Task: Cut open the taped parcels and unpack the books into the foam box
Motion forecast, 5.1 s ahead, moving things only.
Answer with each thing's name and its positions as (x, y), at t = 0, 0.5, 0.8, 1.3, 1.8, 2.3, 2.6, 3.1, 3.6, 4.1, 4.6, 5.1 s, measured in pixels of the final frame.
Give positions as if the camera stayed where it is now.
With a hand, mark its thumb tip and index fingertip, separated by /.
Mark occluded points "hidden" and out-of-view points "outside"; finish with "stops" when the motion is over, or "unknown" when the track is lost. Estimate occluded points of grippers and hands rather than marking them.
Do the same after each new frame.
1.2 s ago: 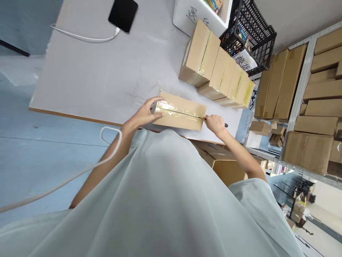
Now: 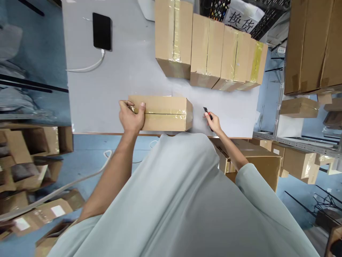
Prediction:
small taped cardboard box: (159, 114) (183, 111) (192, 111) (184, 114) (186, 112) (185, 113) (182, 113) (186, 113) (188, 113) (188, 114) (184, 115) (181, 118)
red and black utility knife: (208, 114) (213, 109) (214, 108) (202, 113) (174, 127) (173, 129) (171, 133) (175, 127) (174, 130) (175, 135) (213, 119) (212, 127)
left hand: (144, 105)/(133, 106) (159, 106)/(156, 111) (174, 109)/(172, 112) (167, 108)/(165, 103) (167, 111)/(167, 104) (168, 113)/(171, 107) (167, 115)/(169, 109) (168, 111)/(169, 104) (169, 111)/(168, 104) (169, 109)/(168, 103) (165, 101)/(163, 96) (202, 120)/(203, 115)
right hand: (204, 111)/(203, 118) (203, 111)/(206, 109) (206, 109)/(210, 103) (198, 118)/(199, 105) (173, 130)/(169, 119) (170, 133)/(174, 127) (169, 137)/(174, 129) (174, 131)/(174, 120) (177, 134)/(177, 130) (181, 144)/(179, 138) (211, 121)/(211, 115) (210, 129)/(211, 120)

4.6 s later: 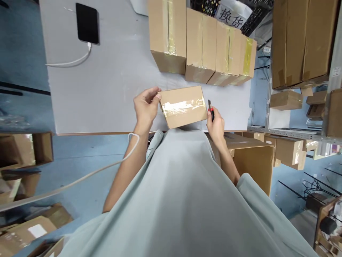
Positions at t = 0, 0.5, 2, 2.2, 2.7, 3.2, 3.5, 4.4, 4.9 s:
small taped cardboard box: (183, 107) (180, 109) (179, 108) (179, 108) (180, 108) (180, 109) (180, 110) (178, 108) (157, 112)
red and black utility knife: (211, 110) (211, 117) (205, 114) (205, 114) (205, 114) (206, 114) (206, 115) (216, 112) (198, 115)
left hand: (163, 93)/(160, 89) (201, 111)/(202, 107) (201, 111)/(201, 106) (202, 110)/(200, 106) (203, 110)/(199, 109) (202, 111)/(203, 103) (202, 111)/(203, 102) (196, 110)/(198, 102) (150, 114)/(152, 102)
right hand: (210, 111)/(208, 106) (209, 120)/(209, 111) (203, 118)/(205, 110) (203, 119)/(205, 110) (204, 118)/(204, 110) (207, 120)/(205, 116) (208, 121)/(205, 116) (212, 113)/(210, 111) (195, 106)/(193, 110)

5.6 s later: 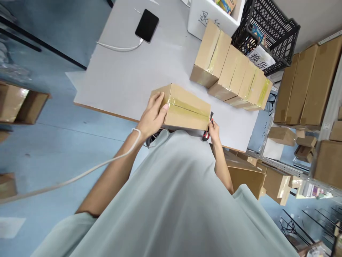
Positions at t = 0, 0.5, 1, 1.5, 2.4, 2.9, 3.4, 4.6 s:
small taped cardboard box: (182, 107) (195, 113) (192, 110) (193, 109) (194, 113) (180, 110) (203, 116) (203, 109)
red and black utility knife: (208, 127) (226, 120) (186, 110) (185, 109) (234, 126) (209, 130) (229, 118) (193, 114)
left hand: (167, 106)/(165, 93) (181, 114)/(178, 99) (181, 112)/(182, 102) (181, 112)/(182, 102) (180, 111)/(177, 99) (156, 104)/(152, 97) (188, 118)/(185, 106) (189, 101)/(190, 97)
right hand: (210, 120)/(207, 123) (223, 121)/(223, 119) (186, 112)/(186, 109) (188, 111)/(185, 108) (228, 124)/(225, 124) (208, 120)/(206, 126) (223, 118)/(224, 119) (192, 116)/(192, 113)

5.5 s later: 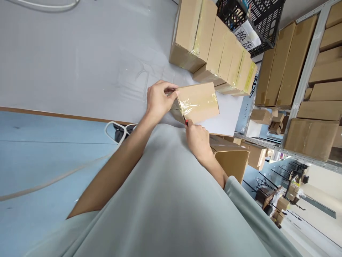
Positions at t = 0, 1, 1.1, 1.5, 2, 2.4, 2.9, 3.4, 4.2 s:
small taped cardboard box: (196, 104) (197, 103) (197, 102) (197, 102) (197, 105) (198, 104) (198, 106) (196, 113) (191, 108)
red and black utility knife: (186, 122) (182, 108) (181, 106) (183, 113) (186, 123) (188, 121) (225, 113) (213, 121) (212, 114)
left hand: (177, 94)/(179, 90) (177, 93)/(175, 89) (176, 93)/(175, 89) (177, 95)/(177, 91) (176, 93)/(176, 91) (180, 99)/(177, 90) (180, 97)/(177, 91) (195, 99)/(196, 94) (208, 115)/(209, 114)
right hand: (189, 129)/(188, 127) (184, 113)/(182, 110) (185, 112)/(183, 109) (186, 120)/(185, 117) (189, 125)/(187, 123) (191, 125)/(189, 124) (223, 116)/(220, 111) (212, 122)/(207, 122) (213, 118)/(211, 112)

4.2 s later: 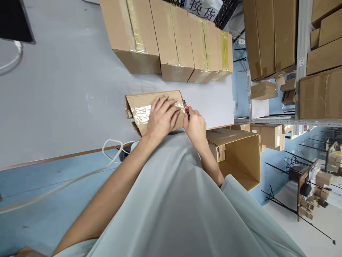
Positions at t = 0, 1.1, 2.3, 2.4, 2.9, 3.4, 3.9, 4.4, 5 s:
red and black utility knife: (187, 109) (187, 110) (190, 125) (191, 129) (189, 122) (190, 123) (190, 123) (187, 117) (208, 115)
right hand: (187, 114)/(187, 107) (185, 113)/(185, 108) (193, 132)/(192, 126) (193, 133)/(191, 128) (191, 128)/(191, 122) (190, 127)/(192, 120) (189, 127)/(192, 119) (189, 124)/(190, 119) (204, 116)/(207, 112)

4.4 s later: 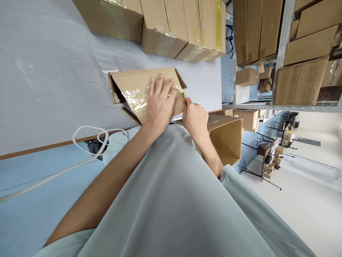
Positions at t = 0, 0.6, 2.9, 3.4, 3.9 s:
small taped cardboard box: (147, 96) (153, 99) (148, 85) (152, 93) (150, 93)
red and black utility knife: (185, 100) (203, 100) (194, 110) hidden hidden
thin pink book: hidden hidden (179, 92) (178, 85) (174, 85)
white paper sheet: hidden (191, 112) (170, 88) (167, 89) (172, 92)
left hand: (179, 95)/(182, 93) (179, 99)/(180, 98) (89, 89)/(104, 94) (131, 118)/(131, 121) (152, 118)/(136, 102)
right hand: (187, 108)/(186, 103) (199, 101)/(201, 96) (185, 86)/(190, 96) (183, 81)/(184, 86) (188, 82)/(188, 85)

